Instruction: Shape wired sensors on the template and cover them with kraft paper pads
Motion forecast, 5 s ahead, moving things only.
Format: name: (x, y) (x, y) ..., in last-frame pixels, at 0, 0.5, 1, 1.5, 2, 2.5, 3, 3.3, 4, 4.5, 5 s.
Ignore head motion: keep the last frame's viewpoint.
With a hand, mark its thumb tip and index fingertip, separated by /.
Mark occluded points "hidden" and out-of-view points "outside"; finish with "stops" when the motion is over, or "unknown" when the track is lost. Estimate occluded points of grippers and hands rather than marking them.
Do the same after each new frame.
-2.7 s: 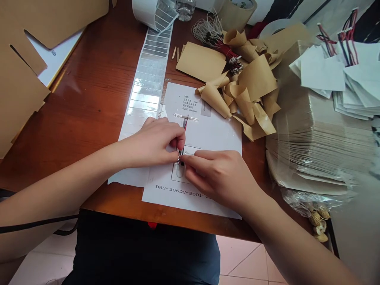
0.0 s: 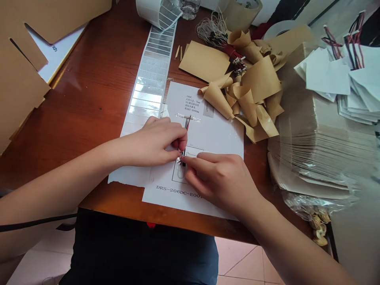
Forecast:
left hand: (179, 152)/(177, 153) (177, 153)/(177, 153) (177, 153)/(176, 153) (178, 154)/(176, 154) (181, 155)/(178, 153) (177, 153)/(178, 153) (178, 152)/(179, 151) (175, 150)/(178, 152) (175, 151)/(178, 152) (186, 155)/(178, 149) (186, 145)/(180, 147)
right hand: (191, 165)/(186, 168) (186, 171)/(184, 173) (186, 171)/(184, 174) (187, 170)/(185, 170) (188, 171)/(189, 174) (189, 171)/(188, 176) (192, 166)/(188, 168) (192, 165)/(189, 168) (192, 166)/(189, 168) (224, 138)/(220, 143) (214, 143)/(226, 159)

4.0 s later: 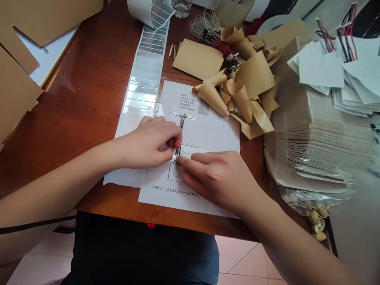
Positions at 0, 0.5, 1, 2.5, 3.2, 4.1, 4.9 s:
white folding adhesive pad: (188, 152) (188, 152) (188, 152) (210, 170) (187, 168) stops
sensor with red and black wires: (178, 149) (179, 147) (180, 149) (183, 126) (179, 145) (180, 131) (180, 134)
left hand: (170, 150)/(173, 151) (182, 154)/(174, 148) (181, 144)/(175, 146) (191, 175)/(194, 162) (179, 136)/(175, 141) (171, 152)/(172, 144) (176, 152)/(178, 145)
right hand: (187, 165)/(185, 167) (219, 136)/(215, 141) (209, 141)/(221, 157) (211, 124)/(211, 141) (187, 155)/(189, 149) (183, 156)/(183, 150) (184, 148)/(186, 149)

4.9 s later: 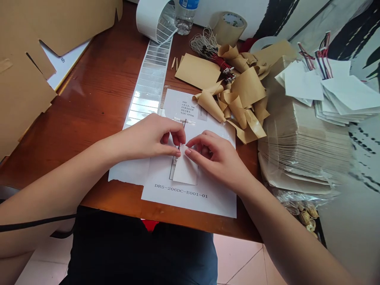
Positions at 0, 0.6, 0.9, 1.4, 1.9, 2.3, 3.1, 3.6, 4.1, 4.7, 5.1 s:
white folding adhesive pad: (185, 168) (184, 163) (184, 163) (183, 163) (183, 164) (182, 172) (187, 174) (190, 166) (191, 164) (191, 169) (191, 173)
left hand: (178, 153)/(180, 147) (172, 153)/(176, 150) (171, 152)/(174, 150) (175, 146)/(180, 139) (177, 150)/(177, 147) (177, 157)/(178, 148) (188, 170)/(189, 175) (184, 175)/(184, 172) (185, 174)/(188, 166) (184, 175)/(182, 173) (190, 174)/(192, 168)
right hand: (185, 150)/(187, 151) (172, 175)/(180, 145) (171, 173)/(180, 147) (170, 171)/(182, 149) (174, 169)/(178, 153) (180, 161)/(179, 153) (192, 149)/(201, 138) (186, 173)/(196, 139) (186, 168)/(190, 133) (194, 148)/(196, 128) (197, 143)/(198, 126)

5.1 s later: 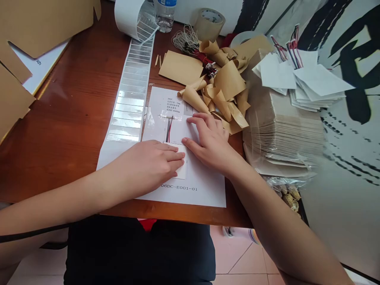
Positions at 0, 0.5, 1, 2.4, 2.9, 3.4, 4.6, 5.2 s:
white folding adhesive pad: (181, 169) (182, 169) (180, 164) (175, 164) stops
left hand: (179, 170)/(181, 164) (177, 175)/(181, 162) (179, 185)/(182, 176) (169, 172)/(179, 157) (169, 151)/(176, 126) (167, 157)/(172, 136) (173, 142)/(173, 134) (167, 136)/(173, 125)
right hand: (185, 139)/(186, 123) (186, 141)/(185, 124) (184, 152)/(185, 123) (174, 160)/(179, 128) (180, 142)/(180, 123) (179, 142)/(181, 124) (177, 138)/(185, 115) (184, 139)/(179, 132)

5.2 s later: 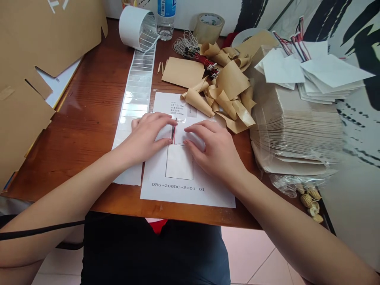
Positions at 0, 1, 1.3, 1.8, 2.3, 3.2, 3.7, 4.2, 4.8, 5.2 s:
white folding adhesive pad: (179, 162) (179, 162) (179, 162) (179, 163) (179, 163) (179, 166) (179, 166) (187, 157) (182, 140) (188, 132)
sensor with red and black wires: (173, 134) (178, 129) (177, 131) (176, 131) (177, 131) (176, 136) (184, 133) (187, 120) (181, 99) (188, 89)
left hand: (171, 138)/(176, 127) (179, 140)/(177, 134) (179, 146)/(175, 146) (178, 147)/(174, 149) (178, 146)/(173, 149) (184, 156)/(178, 155) (193, 154)/(181, 157) (195, 160)/(185, 153) (191, 145)/(173, 142) (189, 137)/(180, 132)
right hand: (188, 140)/(183, 134) (185, 141)/(179, 141) (186, 140)/(180, 142) (181, 150)/(184, 150) (183, 151)/(189, 153) (177, 158)/(190, 157) (181, 159)/(194, 156) (190, 144)/(199, 145) (189, 139)/(194, 139) (195, 127)/(196, 132)

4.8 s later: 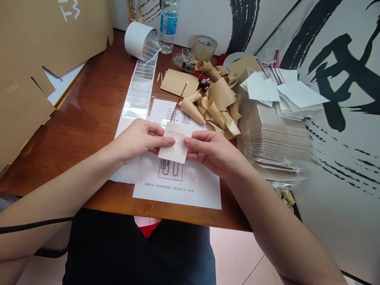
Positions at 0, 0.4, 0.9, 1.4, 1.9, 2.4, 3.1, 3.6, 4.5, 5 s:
white folding adhesive pad: (175, 143) (181, 136) (179, 138) (178, 139) (235, 99) (282, 80) (293, 72) stops
sensor with red and black wires: (177, 107) (183, 99) (177, 103) (175, 107) (257, 36) (272, 63) (274, 56) stops
left hand: (183, 148)/(168, 145) (182, 140)/(174, 136) (177, 140)/(168, 135) (171, 136)/(167, 134) (164, 122)/(166, 121) (164, 120)/(163, 125) (147, 102)/(145, 124) (122, 90)/(131, 103) (135, 93)/(143, 111) (138, 94)/(145, 114)
right hand: (182, 142)/(186, 143) (187, 132)/(189, 137) (180, 144)/(187, 143) (182, 136)/(189, 139) (234, 111)/(238, 112) (304, 84)/(306, 77) (182, 97)/(184, 92) (169, 98)/(174, 89) (167, 98)/(170, 89) (189, 80)/(196, 72)

